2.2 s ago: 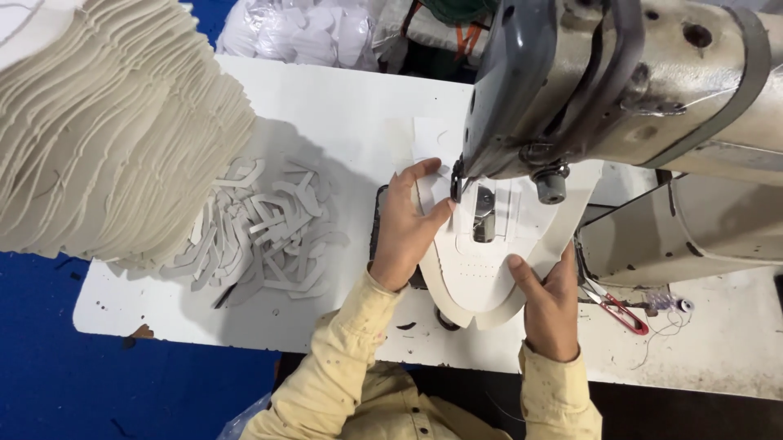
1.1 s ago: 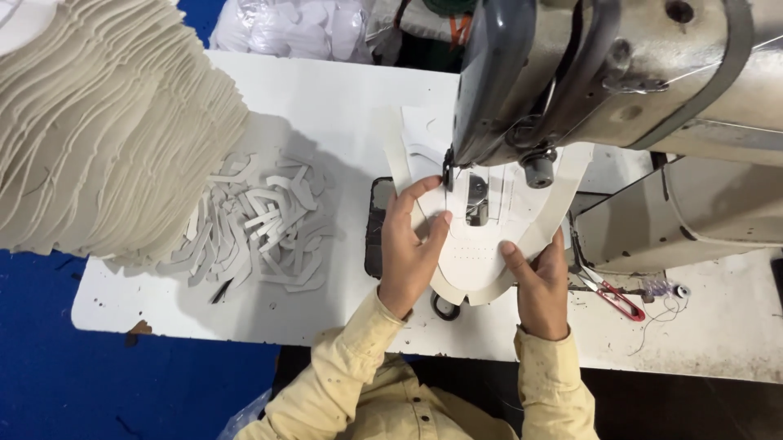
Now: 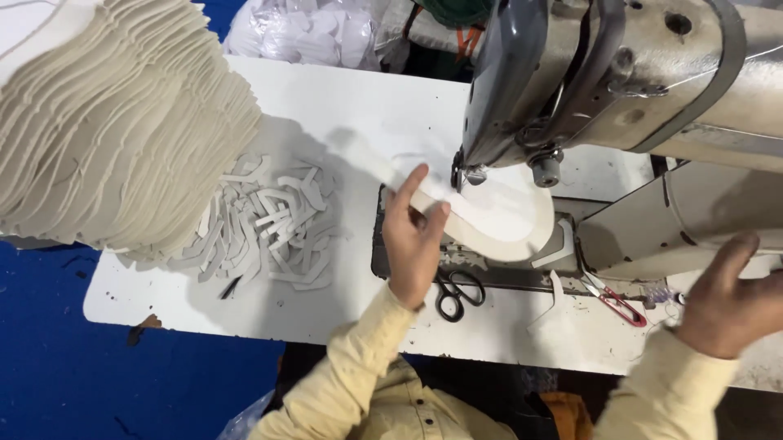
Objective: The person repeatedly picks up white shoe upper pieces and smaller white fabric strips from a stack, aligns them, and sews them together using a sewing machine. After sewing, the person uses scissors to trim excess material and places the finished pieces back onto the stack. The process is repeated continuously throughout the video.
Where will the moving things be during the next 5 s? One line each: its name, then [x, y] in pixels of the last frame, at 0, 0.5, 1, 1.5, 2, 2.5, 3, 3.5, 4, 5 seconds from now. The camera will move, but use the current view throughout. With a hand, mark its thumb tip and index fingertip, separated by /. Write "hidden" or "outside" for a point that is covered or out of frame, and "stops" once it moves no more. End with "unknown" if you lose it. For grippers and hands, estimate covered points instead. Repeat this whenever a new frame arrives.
white shoe upper with cream border: [477, 208] [430, 205] [448, 205] [458, 221] [457, 209] [455, 188] [460, 187] [447, 183] [490, 188] [419, 183]
left hand: [449, 203]/[428, 166] [435, 256]/[419, 211] [409, 205]/[406, 184] [439, 243]/[437, 215] [446, 214]/[446, 191] [455, 209]/[441, 179] [436, 220]/[431, 195] [432, 198]/[433, 181] [446, 147]/[456, 145] outside
right hand: [735, 251]/[763, 236] [724, 270]/[752, 267] [694, 274]/[769, 233] [476, 265]/[470, 259] [483, 235]/[478, 235] [487, 210]/[480, 215] [471, 216]/[471, 210] [467, 203]/[480, 173] [478, 201]/[510, 172] [499, 261]/[504, 225]

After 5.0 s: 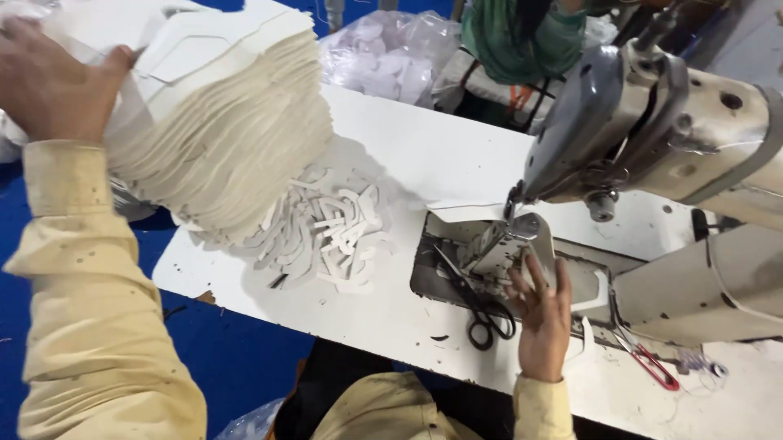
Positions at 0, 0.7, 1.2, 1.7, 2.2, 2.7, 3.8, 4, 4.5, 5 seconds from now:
white shoe upper with cream border: [141, 61] [495, 326] [502, 314] [491, 299] [488, 298] [490, 300] [493, 298] [492, 294] [477, 308] [478, 310]
small angled white strip: hidden hidden [369, 246] [473, 297] [435, 313] [478, 295] [482, 301] [483, 298] [477, 315] [475, 315]
left hand: [121, 58]/[49, 56] [446, 335]/[450, 312] [397, 256]/[386, 247] [452, 311]/[448, 303] [444, 336]/[447, 316] [481, 318]/[478, 307] [482, 318]/[479, 308] [473, 317]/[465, 299] [464, 307]/[460, 292] [457, 306]/[460, 300]
right hand: [552, 289]/[557, 258] [548, 359]/[562, 338] [496, 350]/[513, 331] [486, 329]/[498, 305] [490, 326]/[497, 301] [491, 326]/[497, 299] [478, 339]/[494, 298] [477, 342]/[495, 300] [465, 358]/[484, 320] [463, 360]/[482, 327]

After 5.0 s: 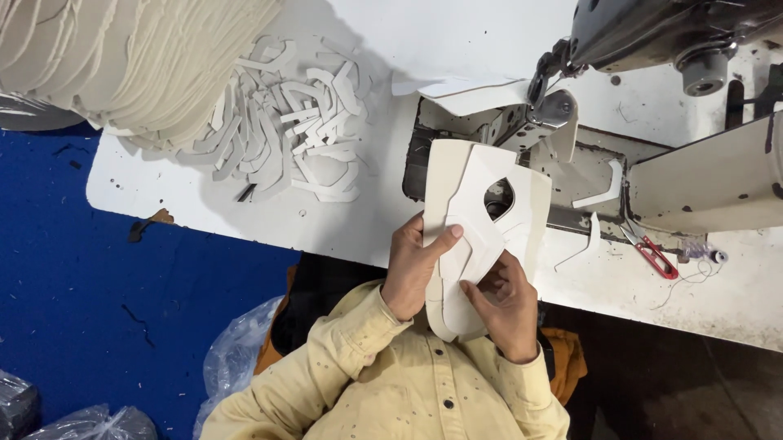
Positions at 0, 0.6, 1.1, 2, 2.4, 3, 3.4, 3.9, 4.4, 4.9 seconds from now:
white shoe upper with cream border: [483, 232] [519, 224] [537, 183] [515, 164] [535, 175] [543, 179] [539, 180] [607, 193] [610, 183] [565, 226]
small angled white strip: [480, 238] [553, 234] [634, 180] [605, 151] [654, 173] [666, 150] [668, 137] [733, 145] [730, 135] [614, 263]
left hand: [459, 231]/[464, 223] [520, 207]/[518, 174] [535, 153]/[534, 119] [526, 123]/[544, 90] [544, 140]/[530, 105] [547, 121]/[536, 97] [545, 113]/[533, 94] [546, 143]/[533, 118] [550, 135]/[526, 112] [461, 152]/[440, 123]
right hand: [463, 285]/[486, 249] [507, 244]/[502, 235] [526, 185]/[509, 182] [530, 152]/[514, 153] [548, 148]/[533, 158] [571, 145]/[544, 172] [545, 255]/[542, 221] [712, 222]/[748, 190] outside outside

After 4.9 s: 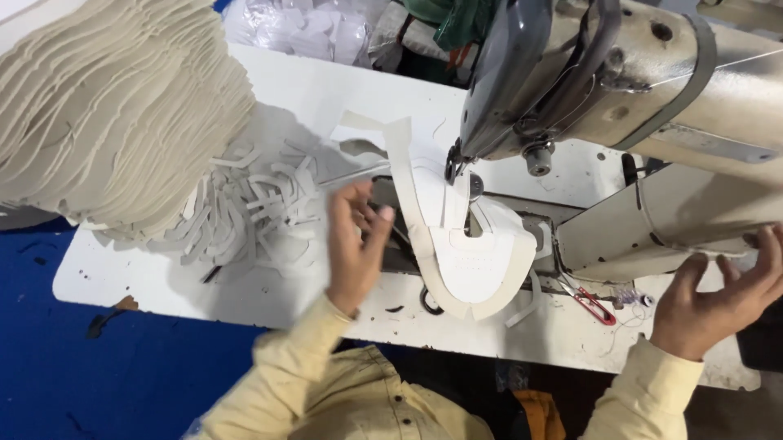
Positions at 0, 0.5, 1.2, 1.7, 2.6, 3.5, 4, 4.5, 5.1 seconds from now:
white shoe upper with cream border: [362, 144] [372, 177] [321, 134] [322, 129] [330, 135] hidden hidden hidden hidden
white shoe upper with cream border: [465, 232] [465, 232] [465, 232] [465, 232] [465, 232] [504, 214] [498, 213] [501, 214] [493, 201]
black scissors: [426, 287] [404, 338] [388, 300] [359, 263] [413, 303] [454, 282] stops
left hand: [384, 206]/[367, 186] [387, 173]/[360, 157] [341, 165]/[310, 154] [345, 169]/[314, 168] [333, 122]/[312, 108] [458, 199]/[442, 180] [452, 193]/[437, 164] [456, 196]/[441, 165] [453, 202]/[442, 176]
right hand: [687, 268]/[745, 236] [422, 331]/[435, 310] [396, 294]/[417, 283] [376, 277]/[404, 247] [414, 308]/[430, 281] [514, 261]/[542, 223] [511, 252]/[543, 205] [510, 247]/[546, 205] [496, 258]/[536, 204]

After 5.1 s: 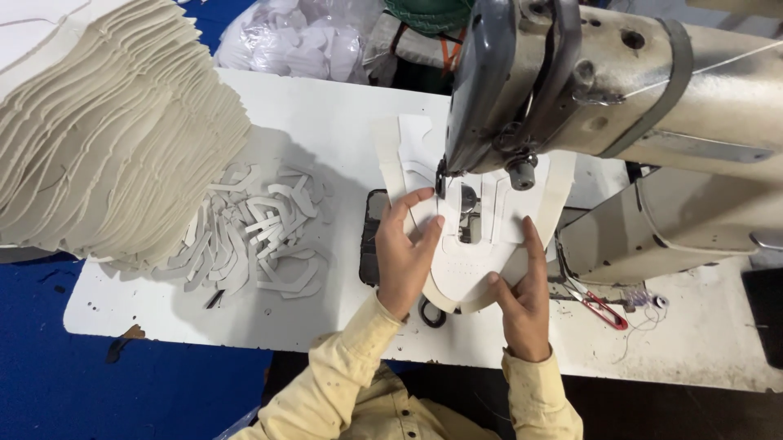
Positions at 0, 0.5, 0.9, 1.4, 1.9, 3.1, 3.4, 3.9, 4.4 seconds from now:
white shoe upper with cream border: [472, 226] [472, 225] [471, 220] [470, 205] [412, 217] [443, 234] [443, 229] [450, 219] [459, 217]
small angled white strip: [450, 208] [450, 203] [445, 193] [442, 184] [405, 196] [433, 236] [433, 232] [434, 212] [439, 205]
left hand: [441, 220]/[429, 193] [439, 218]/[425, 184] [438, 207]/[425, 169] [437, 195]/[426, 154] [436, 252]/[413, 210] [432, 258]/[430, 240] [433, 250]/[430, 222] [435, 215]/[434, 194] [450, 236]/[426, 200]
right hand: [490, 275]/[528, 218] [491, 274]/[525, 212] [490, 263]/[525, 202] [530, 230]/[549, 185] [703, 258]/[765, 227] [473, 271]/[464, 262] [471, 263]/[466, 253] [473, 230]/[470, 229] [466, 228]/[459, 227]

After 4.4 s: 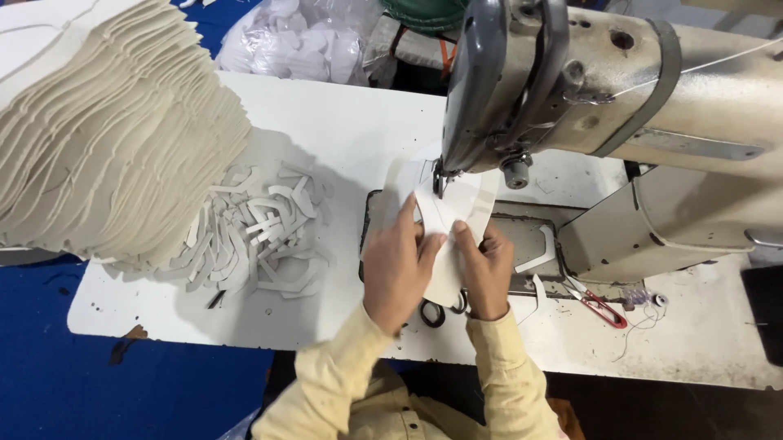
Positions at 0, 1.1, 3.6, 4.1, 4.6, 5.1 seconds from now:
white shoe upper with cream border: [450, 214] [464, 198] [414, 180] stops
white shoe upper with cream border: [49, 37] [49, 37] [143, 148] [471, 310] [452, 299] [448, 297]
small angled white strip: hidden hidden hidden [293, 193] [291, 176] [371, 311]
left hand: [441, 232]/[418, 197] [426, 181]/[431, 166] outside [419, 316]/[427, 309] [306, 186]/[281, 188] [392, 325]/[397, 314]
right hand: [457, 225]/[450, 224] [456, 205]/[484, 184] [403, 326]/[388, 329] [510, 348]/[543, 324] [449, 333]/[457, 312] [445, 329]/[446, 309]

